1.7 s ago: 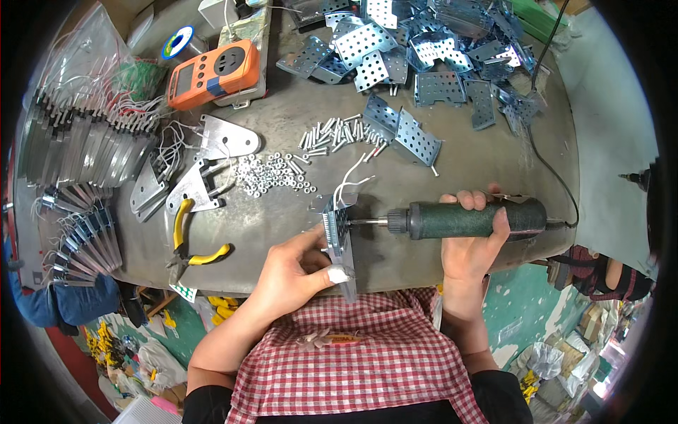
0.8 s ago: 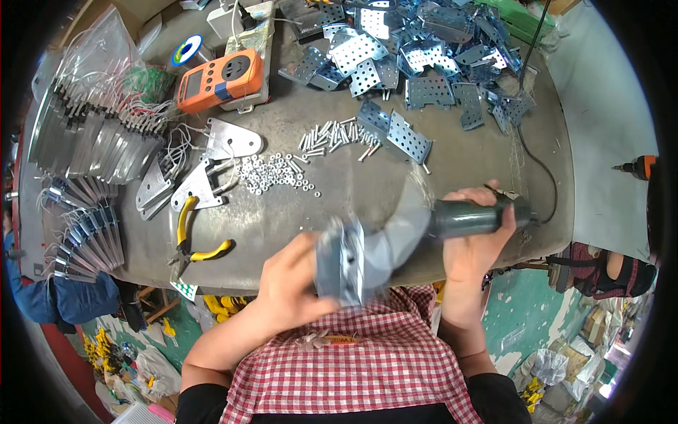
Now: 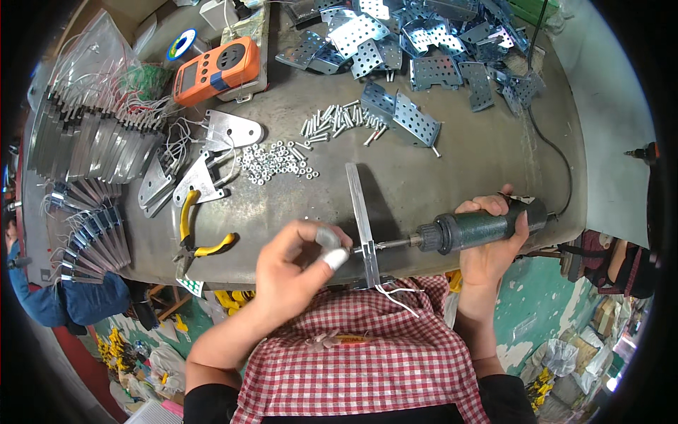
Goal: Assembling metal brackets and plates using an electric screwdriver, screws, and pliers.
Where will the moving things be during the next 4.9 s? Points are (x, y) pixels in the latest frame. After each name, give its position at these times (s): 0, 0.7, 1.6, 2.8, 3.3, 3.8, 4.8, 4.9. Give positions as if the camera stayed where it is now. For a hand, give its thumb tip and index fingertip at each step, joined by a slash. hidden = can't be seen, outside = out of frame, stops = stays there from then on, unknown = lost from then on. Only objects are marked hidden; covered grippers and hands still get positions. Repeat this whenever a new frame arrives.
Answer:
green electric screwdriver: (479, 228) (484, 228) (486, 204) hidden hidden (546, 131) stops
wired metal plate with brackets attached: (363, 231) (360, 227) (350, 219) (348, 229) (97, 266) hidden hidden hidden
triangular metal plate with wires: (198, 182) (198, 182) (198, 182) (198, 182) (198, 182) (209, 180) (296, 242) (295, 242)
blue perforated bracket: hidden hidden hidden hidden (495, 114) (395, 202) (291, 204) (290, 203)
small silver screw: hidden hidden hidden hidden hidden hidden (353, 166) (340, 181)
left hand: (343, 258)/(329, 241) (362, 264)/(347, 248) (355, 252)/(347, 242) (313, 216)/(326, 199) (107, 256)/(96, 267) (229, 193)/(204, 149) (287, 225)/(302, 212) (287, 225)/(300, 212)
right hand: (529, 216)/(512, 187) (532, 218)/(518, 192) (538, 184)/(517, 150) (494, 112)/(500, 78) (503, 118)/(497, 103) (409, 201)/(394, 177) (368, 167)/(359, 152) (357, 183)/(350, 168)

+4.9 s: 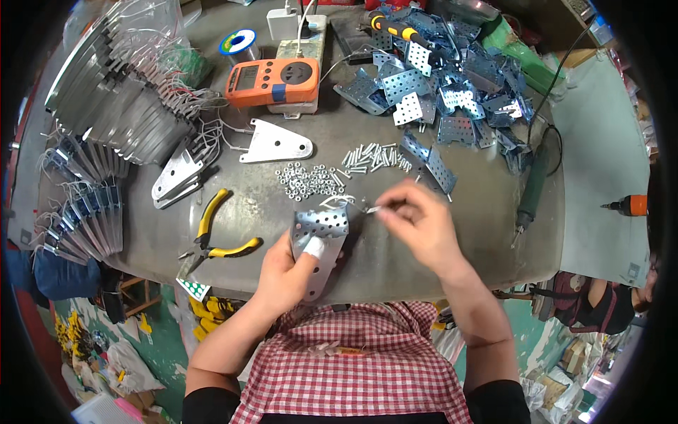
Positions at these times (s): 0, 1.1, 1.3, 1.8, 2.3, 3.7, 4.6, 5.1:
triangular metal plate with wires: (321, 259) (296, 248) (313, 256) (356, 254) (487, 219) (411, 258) (394, 246) (369, 268)
blue perforated bracket: (321, 223) (286, 200) (309, 203) (345, 189) (490, 179) hidden hidden (375, 235)
blue perforated bracket: (440, 171) (440, 171) (440, 171) (440, 171) (458, 176) (424, 231) (391, 218) (358, 235)
small silver screw: hidden (341, 174) (314, 215) hidden hidden hidden hidden hidden
left hand: (317, 242)/(327, 232) (277, 225)/(288, 203) (297, 230)/(304, 205) (353, 251)/(360, 219) (416, 174)/(446, 162) (397, 235)/(406, 214) (378, 235)/(367, 215) (361, 270)/(356, 273)
right hand: (386, 215)/(383, 201) (357, 176)/(354, 170) (332, 215)/(330, 202) (360, 249)/(352, 218) (501, 231)/(504, 193) (426, 278)/(419, 224) (395, 273)/(406, 224) (527, 192)/(545, 171)

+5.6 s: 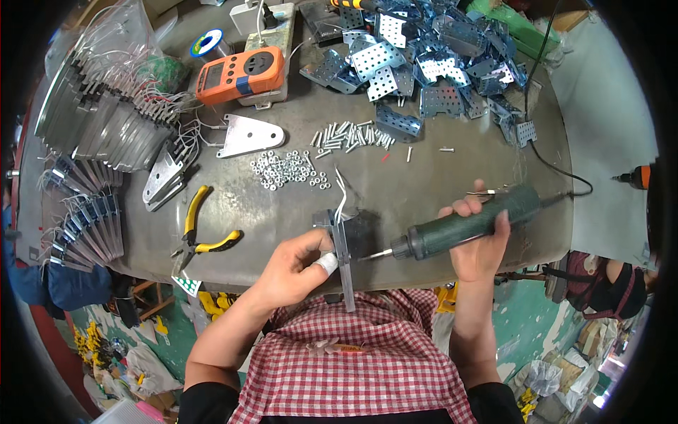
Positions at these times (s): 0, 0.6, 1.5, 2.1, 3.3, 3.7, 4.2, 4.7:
green electric screwdriver: (468, 225) (467, 231) (457, 233) (457, 234) (466, 232) (458, 228) (468, 221) (469, 220)
blue perforated bracket: (354, 225) (353, 224) (355, 220) (355, 220) (352, 217) (344, 203) (344, 203) hidden
blue perforated bracket: (326, 223) (328, 221) (331, 219) (331, 219) (328, 221) (324, 208) stops
yellow-handled pliers: (199, 235) (199, 235) (199, 235) (199, 235) (199, 235) (204, 230) (261, 228) (294, 245)
left hand: (331, 263)/(332, 260) (331, 264)/(329, 262) (275, 214)/(274, 203) (325, 259)/(312, 246) (339, 280)/(334, 261) (230, 253)/(222, 225) (312, 260)/(264, 190) (351, 298)/(307, 194)
right hand: (499, 217)/(480, 182) (515, 219)/(496, 193) (503, 220)/(484, 192) (504, 220)/(486, 198) (508, 230)/(496, 202) (501, 226)/(488, 194) (518, 216)/(500, 181) (511, 216)/(492, 184)

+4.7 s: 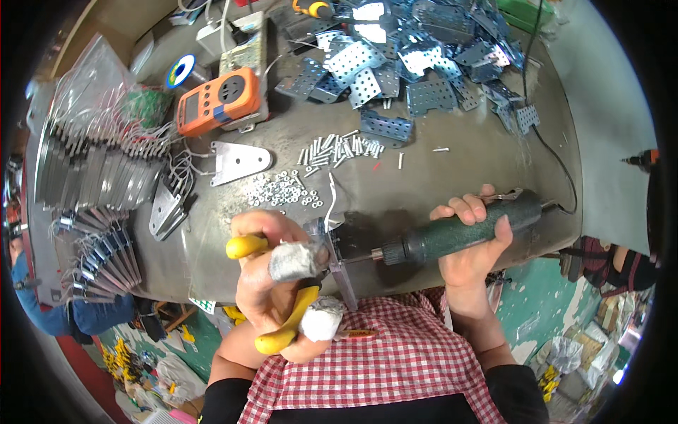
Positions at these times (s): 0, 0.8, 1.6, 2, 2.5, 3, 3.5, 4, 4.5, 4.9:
green electric screwdriver: (464, 231) (455, 236) (446, 244) (442, 246) (446, 241) (471, 252) (472, 238) (481, 247) (472, 239) (475, 243)
triangular metal plate with wires: (340, 269) (340, 269) (331, 289) (329, 290) (329, 288) (368, 264) (357, 252) (361, 253) (350, 248) (350, 248)
blue perforated bracket: (318, 230) hidden (316, 262) (312, 263) (309, 262) (360, 308) (358, 289) (363, 294) (355, 289) (355, 289)
yellow-handled pliers: (281, 288) (207, 249) stops
left hand: (340, 328)/(285, 243) (260, 263)/(235, 241) (342, 309)/(319, 261) (339, 308)/(317, 260) (337, 310)/(320, 272) (342, 299)/(362, 286) (349, 317)/(348, 273) (375, 306)/(370, 263) (332, 267)/(310, 233) (276, 227)/(281, 214)
right hand: (511, 220)/(490, 185) (503, 225)/(484, 188) (493, 238)/(477, 198) (487, 240)/(472, 202) (489, 233)/(473, 204) (517, 242)/(502, 207) (522, 229)/(506, 194) (530, 240)/(517, 206) (517, 233)/(504, 202) (524, 237)/(510, 203)

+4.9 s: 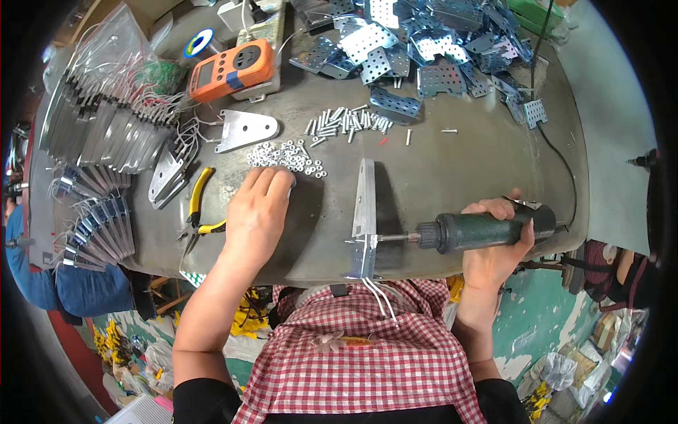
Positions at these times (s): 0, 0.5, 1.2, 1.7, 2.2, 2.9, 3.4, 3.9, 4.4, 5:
small silver nut: hidden (332, 240) (340, 239) (339, 243) (339, 247) (347, 245) (352, 246) stops
left hand: (280, 197)/(285, 183) (322, 250)/(306, 243) (333, 248)/(318, 233) (334, 251)/(322, 234) (338, 258)/(320, 246) (340, 249)/(329, 232) (345, 257)/(339, 241) (349, 254)/(342, 242) stops
right hand: (533, 226)/(520, 191) (530, 220)/(513, 184) (532, 224)/(515, 192) (529, 228)/(512, 195) (530, 229)/(514, 196) (528, 219)/(511, 194) (526, 214)/(509, 191) (527, 213)/(508, 188) (527, 214)/(509, 190) (536, 211)/(519, 181)

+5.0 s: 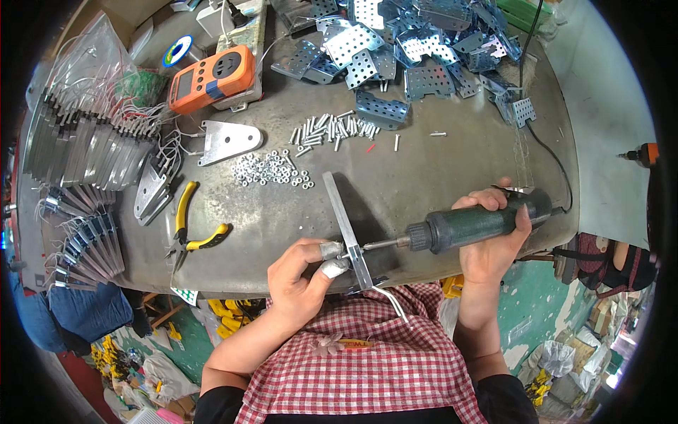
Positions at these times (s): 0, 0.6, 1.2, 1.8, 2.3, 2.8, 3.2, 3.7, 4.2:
triangular metal plate with wires: (347, 231) (349, 232) (342, 233) (342, 233) (338, 231) (331, 239) stops
blue perforated bracket: (357, 273) (357, 275) (350, 279) (350, 280) (350, 278) (343, 285) stops
left hand: (342, 263)/(331, 252) (342, 263)/(333, 254) (322, 266)/(322, 256) (322, 267)/(324, 256) (326, 263)/(332, 255) (322, 276)/(316, 261) (321, 286)/(325, 269) (310, 280)/(314, 265) (306, 276)/(318, 263)
right hand: (528, 210)/(510, 180) (525, 204)/(505, 177) (518, 207)/(498, 181) (519, 204)/(497, 178) (508, 207)/(489, 181) (517, 205)/(495, 175) (515, 206)/(494, 177) (515, 207)/(494, 176) (512, 200)/(492, 175)

